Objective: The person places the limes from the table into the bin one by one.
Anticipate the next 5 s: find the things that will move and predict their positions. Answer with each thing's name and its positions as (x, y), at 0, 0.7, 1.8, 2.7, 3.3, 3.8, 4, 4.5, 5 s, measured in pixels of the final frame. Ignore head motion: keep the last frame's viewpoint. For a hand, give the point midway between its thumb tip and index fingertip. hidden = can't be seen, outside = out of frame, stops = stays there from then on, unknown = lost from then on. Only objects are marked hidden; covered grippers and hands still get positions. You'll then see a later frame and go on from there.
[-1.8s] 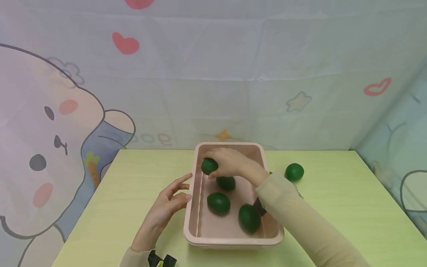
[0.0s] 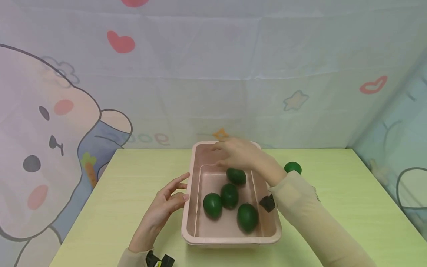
right hand: (212, 156) (224, 153) (245, 158) (265, 164) (265, 169) (263, 170) stops

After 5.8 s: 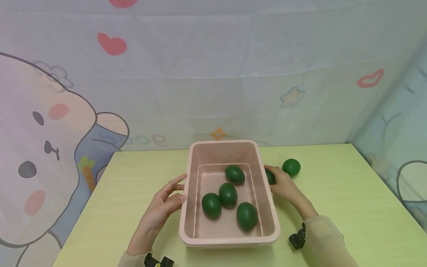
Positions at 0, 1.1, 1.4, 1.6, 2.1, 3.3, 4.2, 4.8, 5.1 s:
green lime: (270, 177) (274, 177) (275, 177) (276, 177) (279, 177) (282, 175) (282, 171) (281, 168) (279, 165)
right hand: (259, 172) (265, 171) (267, 172) (268, 171) (270, 172) (272, 171) (272, 167) (271, 163) (268, 160)

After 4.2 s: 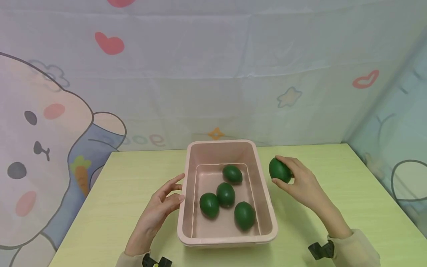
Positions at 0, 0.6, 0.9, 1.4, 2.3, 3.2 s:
green lime: (280, 170) (279, 166) (277, 163) (271, 155) (247, 144) (224, 146)
right hand: (269, 166) (268, 163) (266, 160) (260, 153) (237, 144) (215, 144)

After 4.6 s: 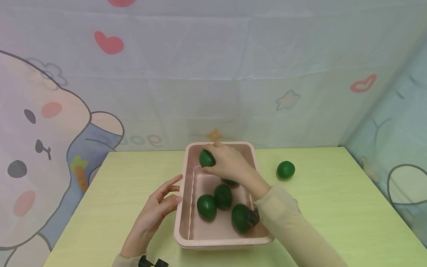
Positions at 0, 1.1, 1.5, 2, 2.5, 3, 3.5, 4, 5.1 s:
green lime: (207, 159) (205, 180) stops
right hand: (202, 156) (202, 164) (202, 163) (203, 162) (204, 158) (218, 151) (238, 153) (255, 151) (277, 162)

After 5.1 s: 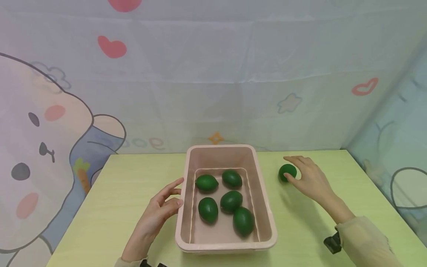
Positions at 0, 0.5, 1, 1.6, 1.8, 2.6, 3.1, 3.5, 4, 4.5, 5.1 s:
green lime: (288, 173) (288, 173) (288, 173) (287, 174) (287, 174) (286, 174) (286, 175) (285, 174) (287, 177) (291, 181) (292, 185)
right hand: (279, 164) (277, 166) (279, 166) (276, 169) (276, 169) (276, 171) (276, 171) (276, 171) (276, 173) (279, 177) (282, 181)

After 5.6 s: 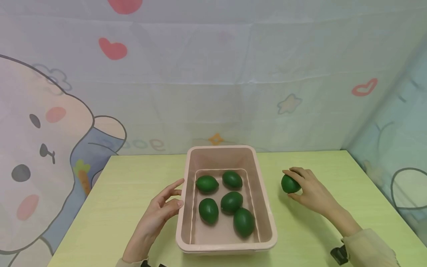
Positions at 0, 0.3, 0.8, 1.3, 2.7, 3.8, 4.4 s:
green lime: (291, 183) (291, 181) (289, 179) (287, 175) (265, 177) (236, 189) (225, 201)
right hand: (280, 181) (280, 179) (278, 176) (276, 174) (254, 177) (228, 190) (217, 199)

